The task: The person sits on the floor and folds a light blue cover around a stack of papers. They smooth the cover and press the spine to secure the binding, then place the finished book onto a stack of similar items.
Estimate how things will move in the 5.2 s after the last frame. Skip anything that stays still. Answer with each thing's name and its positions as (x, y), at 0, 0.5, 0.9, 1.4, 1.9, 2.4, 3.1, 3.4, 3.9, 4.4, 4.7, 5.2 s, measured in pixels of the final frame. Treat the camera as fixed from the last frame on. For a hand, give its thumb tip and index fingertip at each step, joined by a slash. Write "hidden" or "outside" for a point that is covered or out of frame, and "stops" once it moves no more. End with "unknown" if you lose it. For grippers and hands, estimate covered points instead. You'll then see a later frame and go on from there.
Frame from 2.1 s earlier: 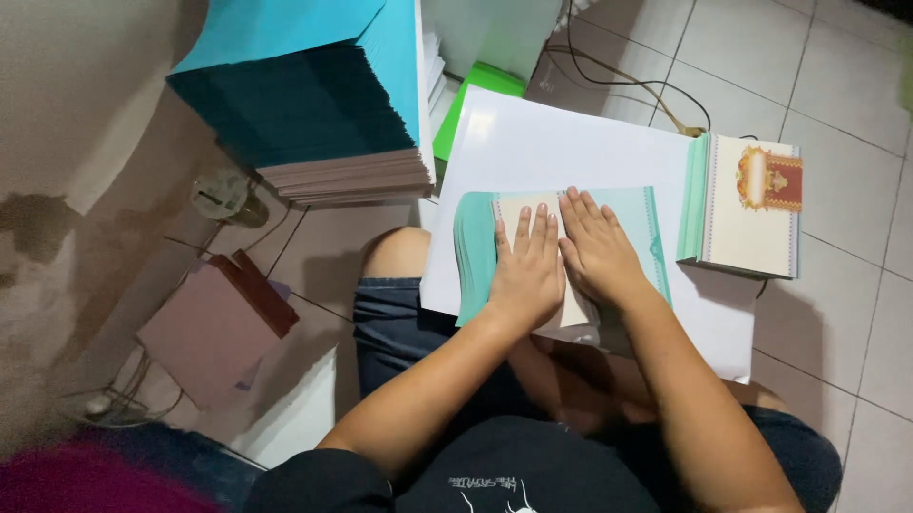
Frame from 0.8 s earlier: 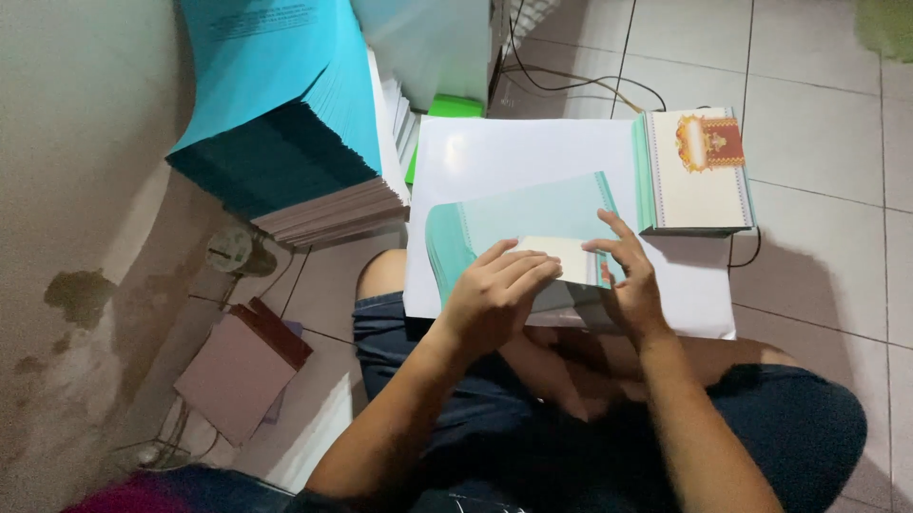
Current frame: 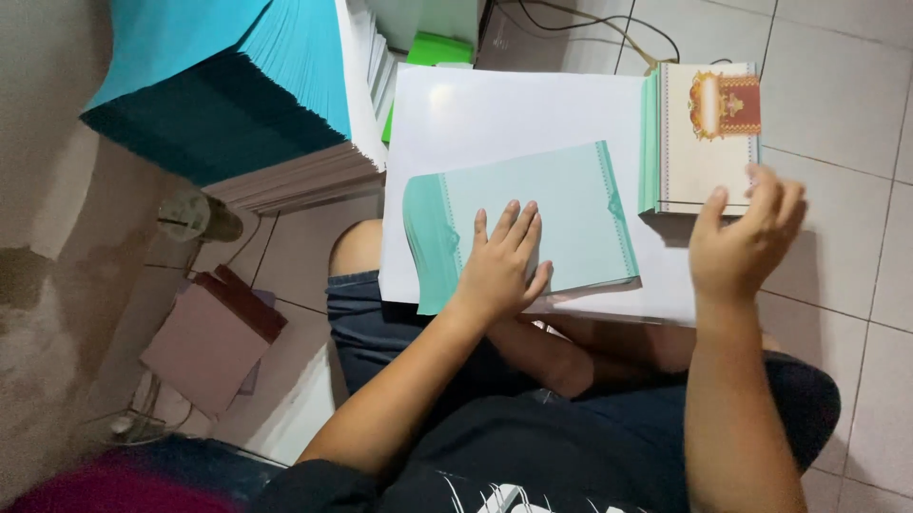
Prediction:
cream and teal folding card: (525, 224) (485, 262) (455, 278) (458, 247) (457, 249) (468, 246) (469, 269) (495, 250) (471, 261) (474, 253) (472, 257) (482, 254)
left hand: (549, 264)/(539, 216) (539, 272)/(533, 229) (453, 219)/(452, 178) (505, 238)/(495, 196) (502, 234)/(494, 194) (496, 233)/(492, 194) (503, 240)/(500, 211) (450, 218)/(438, 195) (512, 241)/(494, 197) (494, 241)/(492, 201) (489, 244)/(488, 201) (473, 251)/(490, 217)
right hand: (731, 191)/(751, 175) (618, 267)/(603, 237) (536, 285)/(526, 257) (519, 240)/(521, 197) (524, 275)/(528, 229) (511, 214)/(514, 172) (586, 244)/(586, 203) (550, 263)/(556, 233) (541, 276)/(520, 245) (528, 233)/(501, 196) (550, 288)/(523, 252) (557, 247)/(554, 210)

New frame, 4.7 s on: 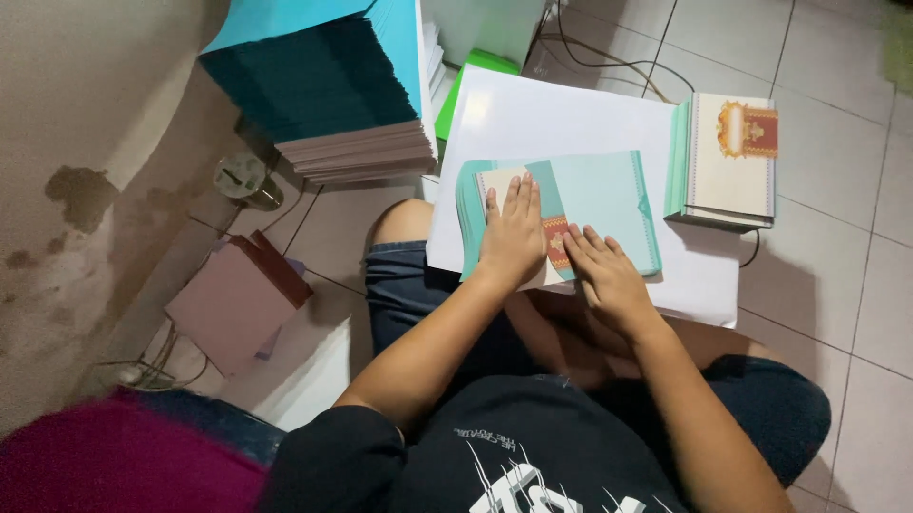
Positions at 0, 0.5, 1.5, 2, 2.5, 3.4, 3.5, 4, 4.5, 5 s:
cream and teal folding card: (525, 227) (538, 222) (514, 221) (518, 224) (524, 223) (625, 224) (707, 163) (733, 163) (740, 159) (740, 159)
left hand: (533, 224)/(537, 186) (522, 226)/(544, 194) (540, 220)/(533, 181) (538, 221)/(528, 180) (536, 219)/(524, 179) (597, 222)/(624, 183) (591, 201)/(601, 152) (595, 243)/(589, 200) (586, 247)/(581, 209) (584, 247)/(580, 211)
right hand: (582, 272)/(562, 236) (595, 233)/(594, 202) (542, 225)/(540, 187) (568, 270)/(562, 230) (537, 205)/(529, 167) (662, 232)/(658, 236) (720, 204)/(720, 213) (754, 193)/(782, 186) (633, 245)/(661, 235) (664, 243)/(668, 213)

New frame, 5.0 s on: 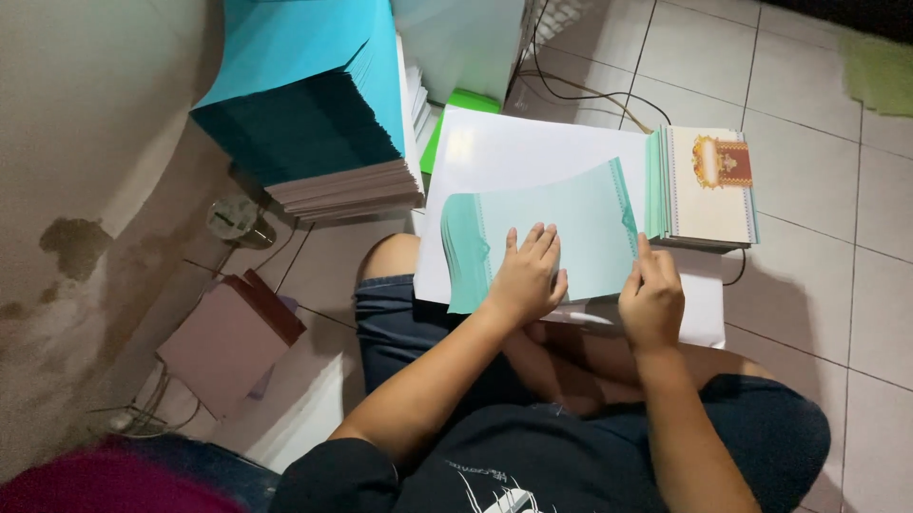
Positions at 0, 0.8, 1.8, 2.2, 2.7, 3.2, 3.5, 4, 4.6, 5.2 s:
cream and teal folding card: (542, 239) (543, 244) (546, 246) (531, 242) (533, 238) (511, 246) (511, 245) (512, 245) (534, 237) (529, 244)
left hand: (565, 274)/(559, 239) (562, 245)/(567, 243) (563, 250)/(567, 247) (556, 245)/(568, 247) (532, 241)/(553, 232) (533, 242)/(529, 201) (542, 254)/(536, 215) (536, 247)/(533, 215) (520, 191)/(511, 189) (523, 238)/(536, 208)
right hand: (641, 267)/(642, 238) (563, 288)/(569, 259) (619, 270)/(640, 254) (564, 286)/(562, 269) (573, 279)/(569, 255) (556, 295)/(553, 257) (547, 258)/(543, 224) (557, 263)/(550, 227) (627, 233)/(602, 208) (577, 254)/(571, 226)

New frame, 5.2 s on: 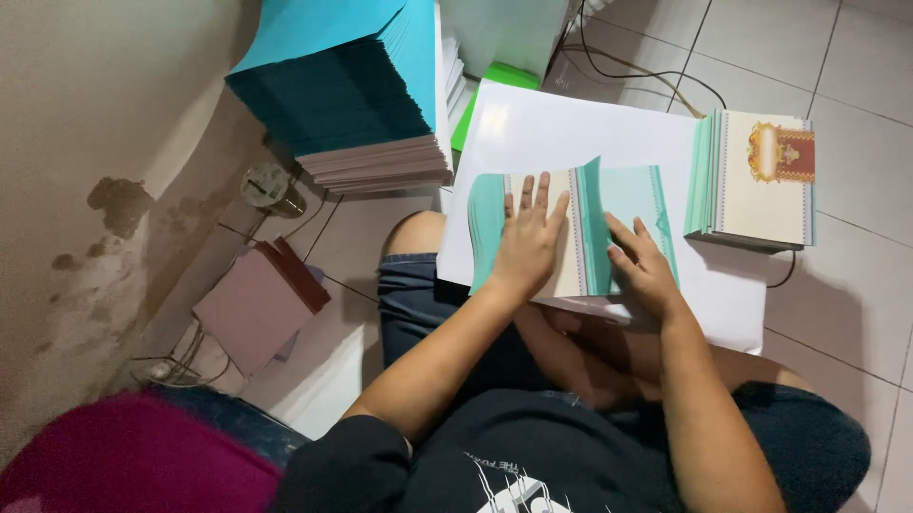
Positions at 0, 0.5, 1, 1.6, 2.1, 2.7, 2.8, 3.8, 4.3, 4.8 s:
left hand: (552, 225)/(569, 195) (567, 239)/(560, 201) (557, 239)/(561, 202) (556, 241)/(561, 202) (554, 240)/(559, 200) (537, 239)/(554, 198) (545, 241)/(574, 207) (556, 235)/(554, 198) (560, 229)/(561, 196) (579, 317)/(604, 260)
right hand: (608, 246)/(604, 216) (592, 258)/(572, 220) (582, 201)/(562, 166) (591, 256)/(571, 216) (592, 271)/(576, 229) (602, 263)/(606, 218) (612, 258)/(621, 219) (574, 273)/(580, 235) (564, 220)/(567, 179) (621, 255)/(629, 213)

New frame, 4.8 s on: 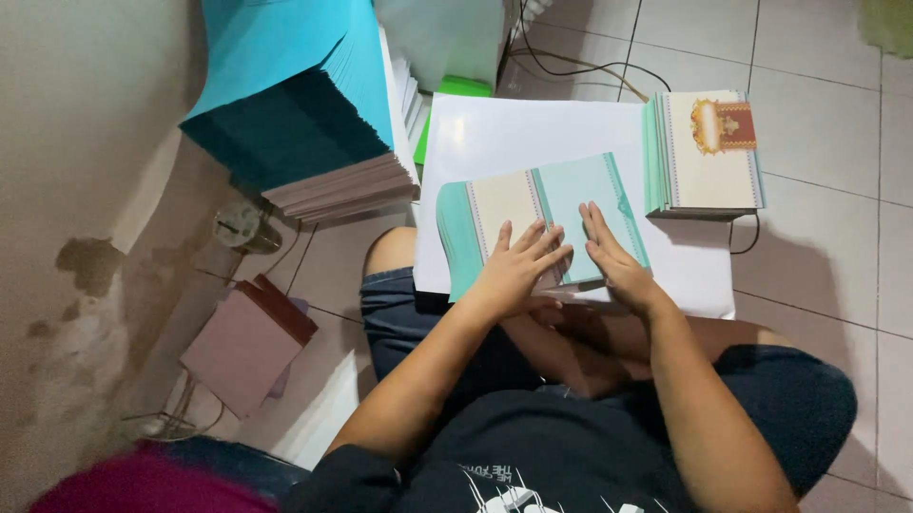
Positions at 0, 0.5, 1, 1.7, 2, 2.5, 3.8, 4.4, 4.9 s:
cream and teal folding card: (509, 231) (515, 229) (701, 149) (713, 154) stops
cream and teal folding card: hidden hidden (543, 229) (543, 229) (543, 229) (532, 226) (513, 238) (513, 238) (498, 241)
left hand: (558, 309)/(573, 250) (535, 267)/(561, 241) (564, 219)/(578, 177) (568, 245)/(560, 208) (565, 250)/(559, 220) (554, 253)/(553, 236) (531, 230)/(510, 196) stops
right hand: (586, 242)/(588, 202) (574, 256)/(569, 216) (743, 185)/(738, 188) (767, 181)/(788, 166) (620, 245)/(645, 226) (596, 271)/(560, 238) (561, 265)/(552, 229) (544, 248)/(547, 209) unknown

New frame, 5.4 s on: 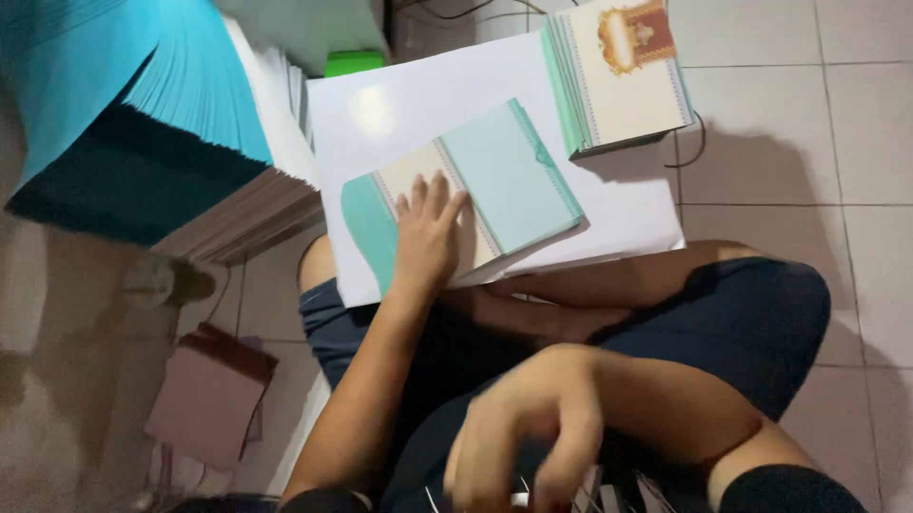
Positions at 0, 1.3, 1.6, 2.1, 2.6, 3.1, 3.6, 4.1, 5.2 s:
cream and teal folding card: (425, 217) (428, 228) (433, 227) (436, 230) (441, 225) (436, 224) (441, 218) (429, 231) (440, 226)
left hand: (446, 225)/(461, 192) (453, 214)/(419, 173) (442, 226)/(432, 184) (441, 219)/(427, 180) (431, 219)/(416, 181) (424, 224)/(424, 195) (424, 227)/(437, 207) (434, 220)/(419, 177) (439, 218)/(422, 184)

